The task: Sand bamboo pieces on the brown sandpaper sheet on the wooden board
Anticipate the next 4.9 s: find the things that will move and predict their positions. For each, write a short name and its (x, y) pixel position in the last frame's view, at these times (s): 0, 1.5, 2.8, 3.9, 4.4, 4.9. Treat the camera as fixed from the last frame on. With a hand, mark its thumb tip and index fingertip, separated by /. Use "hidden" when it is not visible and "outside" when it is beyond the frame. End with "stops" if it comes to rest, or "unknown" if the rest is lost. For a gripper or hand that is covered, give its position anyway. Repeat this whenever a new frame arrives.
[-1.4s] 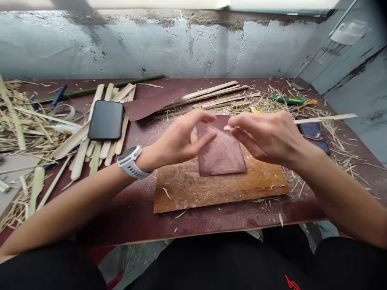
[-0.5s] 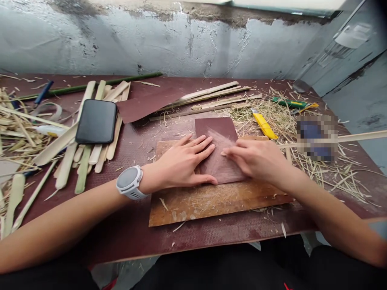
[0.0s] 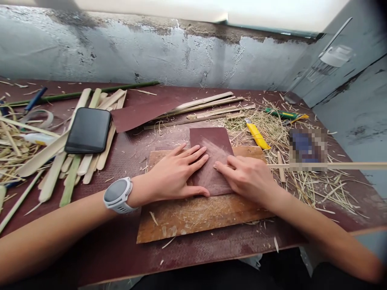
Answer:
long thin bamboo strip: (302, 166) (297, 154) (278, 160) (279, 150) (279, 150) (275, 165)
right hand: (224, 174)/(218, 170) (222, 171)/(209, 166) (223, 170)/(211, 165) (221, 170)/(211, 165) (220, 169)/(211, 169) (218, 176)/(212, 173)

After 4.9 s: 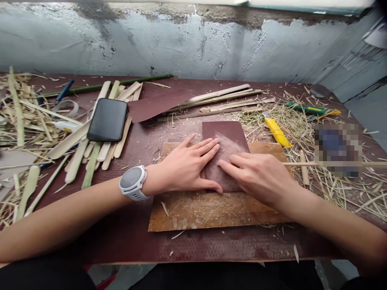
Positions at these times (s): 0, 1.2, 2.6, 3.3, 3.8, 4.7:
long thin bamboo strip: (306, 164) (314, 181) (312, 178) (314, 173) (309, 176) (311, 176)
right hand: (234, 172)/(227, 168) (236, 175)/(222, 161) (241, 174)/(221, 163) (239, 174)/(220, 166) (245, 176)/(221, 166) (245, 176)/(222, 166)

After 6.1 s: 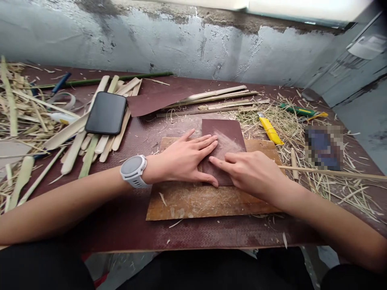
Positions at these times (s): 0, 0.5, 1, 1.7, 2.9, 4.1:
long thin bamboo strip: (300, 169) (348, 181) (359, 174) (327, 172) (328, 178) (324, 175)
small worn brown sandpaper sheet: (224, 151) (234, 156) (239, 157) (235, 153) (236, 155) (239, 150)
left hand: (220, 185)/(219, 143) (225, 189)/(226, 146) (233, 197)/(232, 150) (229, 193)/(229, 149) (230, 194)/(231, 149) (230, 185)/(232, 150)
right hand: (226, 170)/(212, 161) (258, 170)/(235, 159) (261, 162)/(245, 152) (258, 168)/(246, 159) (255, 171)/(241, 163) (247, 168)/(240, 158)

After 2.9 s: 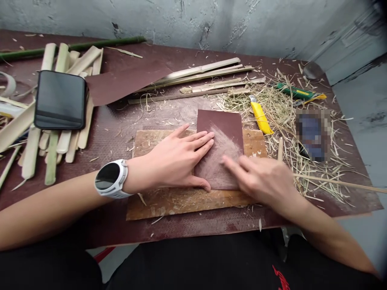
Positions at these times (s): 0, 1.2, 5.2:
left hand: (212, 190)/(216, 142) (212, 182)/(217, 143) unknown
right hand: (238, 167)/(225, 158) (232, 162)/(225, 151) unknown

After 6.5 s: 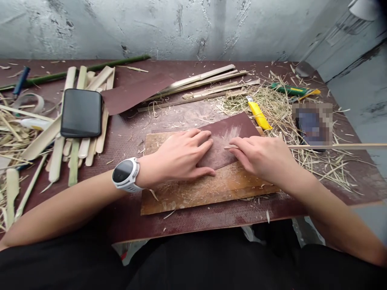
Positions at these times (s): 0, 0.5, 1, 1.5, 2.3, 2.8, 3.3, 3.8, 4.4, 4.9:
long thin bamboo strip: (308, 147) (315, 147) (293, 149) (281, 161) (280, 162) (309, 154) (313, 152) (305, 149) (308, 156) (312, 153)
small worn brown sandpaper sheet: (223, 143) (223, 142) (229, 146) (227, 150) (226, 149) (228, 146) (227, 146) (229, 144) stops
left hand: (217, 173)/(212, 142) (218, 169)/(212, 143) (218, 167)/(211, 144) (219, 166)/(212, 142) (219, 167)/(211, 144) (220, 168)/(211, 144) (220, 169)/(212, 144) (219, 169)/(211, 145) (224, 164)/(217, 138) (223, 169)/(219, 138)
right hand: (235, 149)/(233, 146) (238, 152)/(236, 152) (232, 179)/(222, 178) (235, 193)/(235, 185) (235, 191)/(234, 195) (237, 157)/(225, 150) (234, 157)/(226, 150) (234, 156)/(226, 149) (244, 156)/(235, 153) (239, 159)/(230, 157)

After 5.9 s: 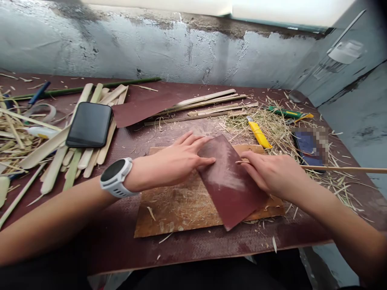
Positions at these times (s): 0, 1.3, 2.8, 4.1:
long thin bamboo strip: (314, 168) (317, 189) (329, 215) (315, 173)
small worn brown sandpaper sheet: (229, 179) (227, 182) (224, 184) (217, 172)
left hand: (198, 167)/(216, 162) (221, 191)/(217, 159) (219, 195)/(221, 150) (219, 191)/(220, 149)
right hand: (245, 166)/(245, 162) (239, 166)/(230, 161) (245, 194)/(233, 180) (239, 162)/(235, 162)

